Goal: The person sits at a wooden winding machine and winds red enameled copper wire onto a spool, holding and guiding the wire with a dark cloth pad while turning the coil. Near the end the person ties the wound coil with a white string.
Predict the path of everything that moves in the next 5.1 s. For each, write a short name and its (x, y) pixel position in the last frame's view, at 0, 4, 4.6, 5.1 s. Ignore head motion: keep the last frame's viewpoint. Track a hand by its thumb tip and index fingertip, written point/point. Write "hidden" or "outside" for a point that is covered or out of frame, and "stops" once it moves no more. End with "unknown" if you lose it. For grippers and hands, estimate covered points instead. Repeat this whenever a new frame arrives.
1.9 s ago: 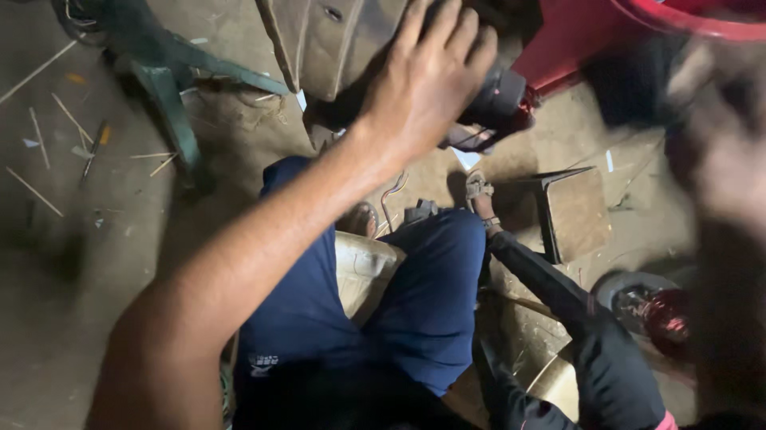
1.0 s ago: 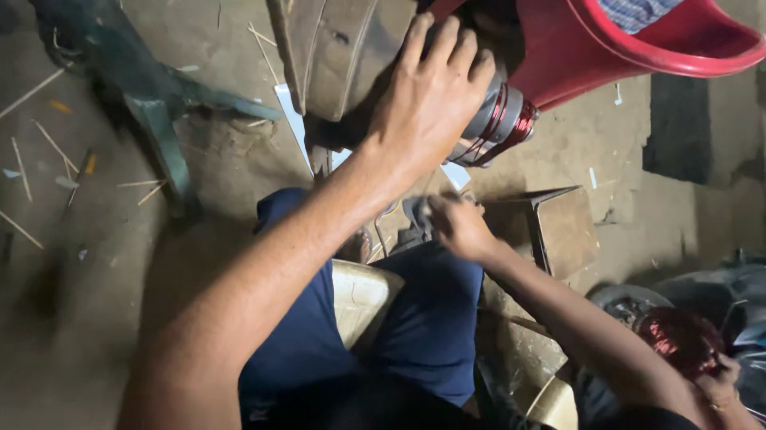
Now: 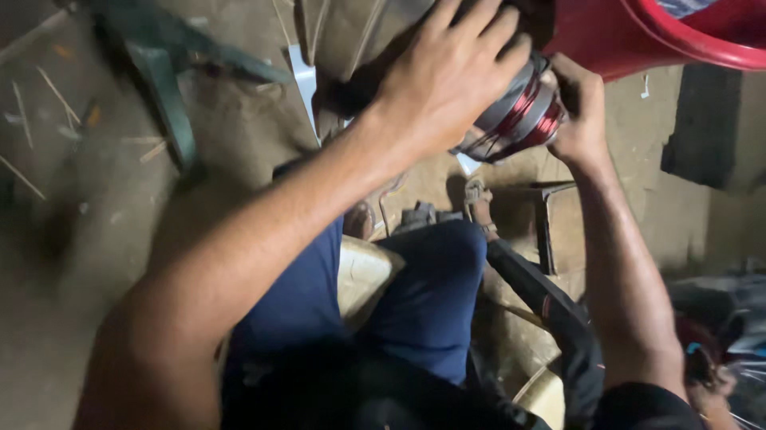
dark cloth pad: (551, 81) hidden (600, 76) (688, 75)
red enameled copper wire: (518, 110) (538, 146) (541, 146) (526, 143)
left hand: (480, 79)/(517, 33) (512, 113)/(540, 85) (515, 115)/(539, 80) (498, 114)/(525, 77)
right hand: (544, 90)/(542, 86) (533, 143)/(533, 101) (608, 129)/(613, 79) (684, 129)/(690, 84)

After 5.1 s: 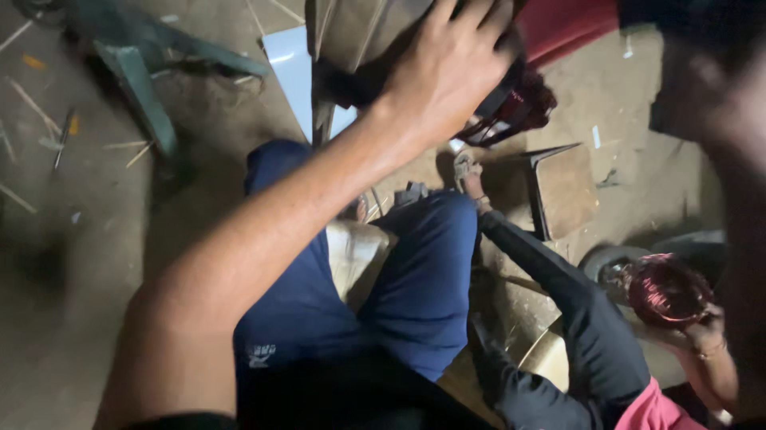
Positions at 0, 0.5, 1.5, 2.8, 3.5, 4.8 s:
dark cloth pad: (664, 18) (589, 117) (487, 177) outside (448, 136) (665, 9)
red enameled copper wire: (509, 107) (507, 80) (504, 77) (509, 77) (499, 89) (541, 91)
left hand: (477, 77)/(501, 35) (482, 46)/(506, 9) (470, 46)/outside (464, 47)/(504, 0) (479, 62)/(521, 10) (489, 77)/(539, 23)
right hand: (664, 75)/(667, 28) (604, 132)/(594, 114) (521, 186)/(513, 175) (595, 49)/(589, 23) (451, 125)/(448, 113) (708, 13)/(677, 28)

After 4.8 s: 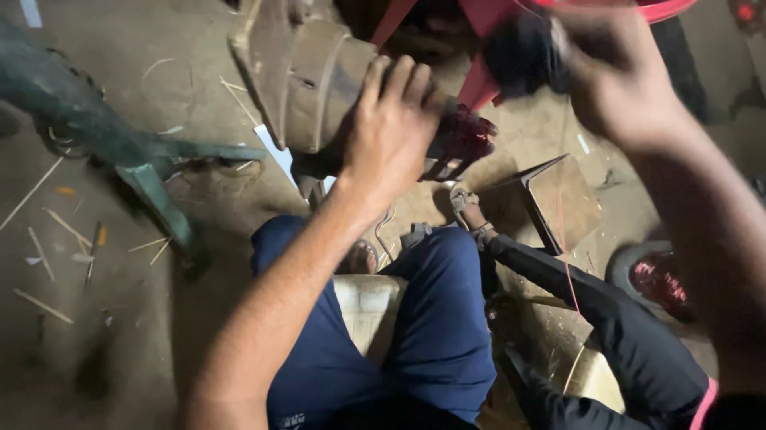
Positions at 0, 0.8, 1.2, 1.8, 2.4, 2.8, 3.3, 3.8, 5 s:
dark cloth pad: (524, 54) (523, 149) (522, 182) (514, 195) (402, 226) (391, 217) (392, 216) (389, 219) (495, 143)
red enameled copper wire: (455, 131) (461, 146) (459, 133) (460, 137) (442, 121) (431, 122) (425, 122) (430, 123) (435, 129)
left hand: (412, 129)/(436, 82) (415, 134)/(436, 95) (422, 130)/(433, 82) (415, 123)/(434, 81) (394, 110)/(410, 68) (393, 111)/(409, 67) (391, 111)/(408, 65) (394, 110)/(409, 66) (400, 118)/(410, 81)
right hand: (554, 51)/(540, 64) (453, 118)/(459, 84) (556, 198)/(536, 155) (558, 222)/(530, 191) (412, 236)/(415, 220) (403, 226)/(402, 211) (407, 223)/(401, 219) (402, 224)/(401, 216) (524, 152)/(496, 131)

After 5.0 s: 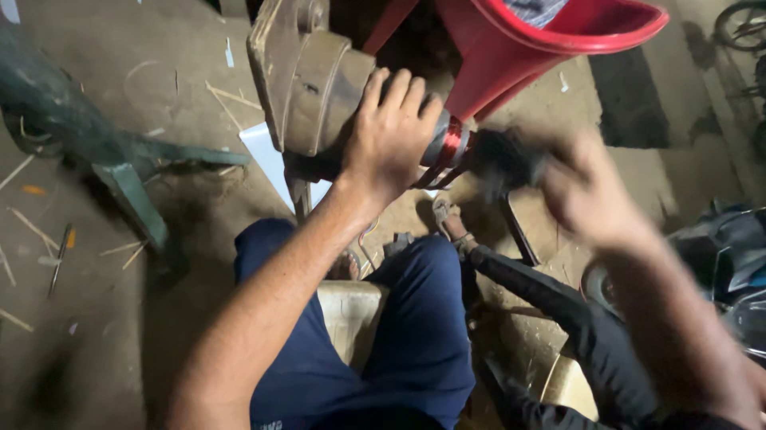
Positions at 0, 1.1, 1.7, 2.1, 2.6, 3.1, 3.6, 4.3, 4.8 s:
dark cloth pad: (505, 161) (403, 220) (468, 123) (374, 248) (379, 222) (427, 113) (481, 147) (425, 235) (437, 165)
red enameled copper wire: (449, 145) (434, 170) (416, 150) (420, 150) (416, 167) (423, 169) (414, 144) (416, 151) (420, 167)
left hand: (413, 132)/(425, 98) (398, 150)/(411, 116) (378, 141)/(396, 110) (376, 137)/(391, 104) (375, 146)/(385, 116) (375, 153)/(387, 118) (379, 130)/(386, 97) (384, 132)/(395, 101) (373, 149)/(384, 117)
right hand: (532, 170)/(507, 150) (407, 199)/(402, 181) (489, 149)/(475, 124) (409, 252)/(387, 226) (390, 198)/(379, 175) (425, 134)/(424, 114) (502, 167)/(487, 142) (444, 237)/(425, 223) (390, 203)/(377, 180)

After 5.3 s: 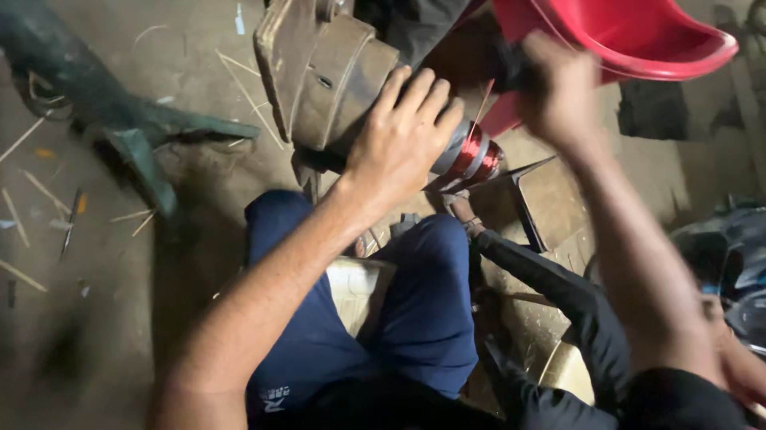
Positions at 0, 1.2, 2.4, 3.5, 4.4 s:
dark cloth pad: (512, 66) (495, 210) (517, 22) hidden (395, 193)
red enameled copper wire: (468, 149) (468, 145) (470, 135) (441, 163) (430, 150)
left hand: (427, 132)/(449, 97) (428, 129)/(451, 93) (370, 152)/(406, 89) (370, 190)/(450, 124) (381, 172)/(456, 109)
right hand: (517, 97)/(522, 81) (512, 202)/(500, 180) (517, 30)/(530, 26) (410, 179)/(410, 151) (395, 175)/(388, 166)

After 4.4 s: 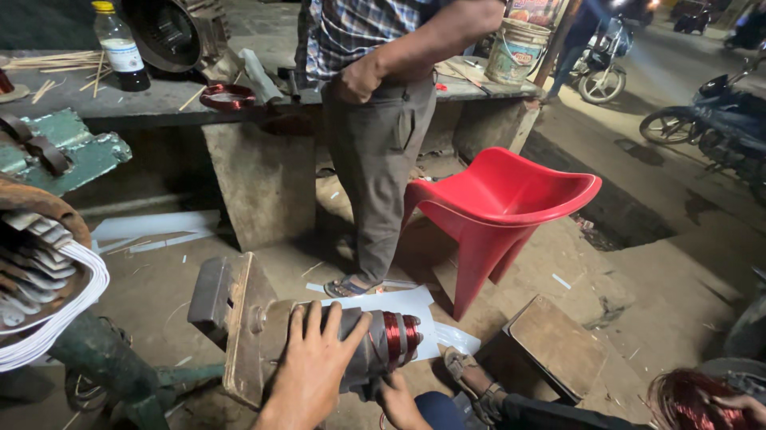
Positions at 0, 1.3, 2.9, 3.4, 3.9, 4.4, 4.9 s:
dark cloth pad: (375, 388) outside (435, 227) (450, 255) (441, 319) (425, 377) outside
red enameled copper wire: (393, 337) (402, 308) (404, 303) (396, 295) (377, 307) (389, 312) (386, 309)
left hand: (328, 376)/(366, 309) (324, 343)/(338, 279) (333, 341)/(346, 275) (323, 334)/(332, 270) (316, 338)/(327, 279) stops
right hand: (369, 371)/(362, 364) (393, 421)/(382, 399) (452, 250)/(443, 241) (468, 291)/(440, 271) (445, 339)/(416, 320) (429, 374)/(418, 359) (412, 425)/(409, 410)

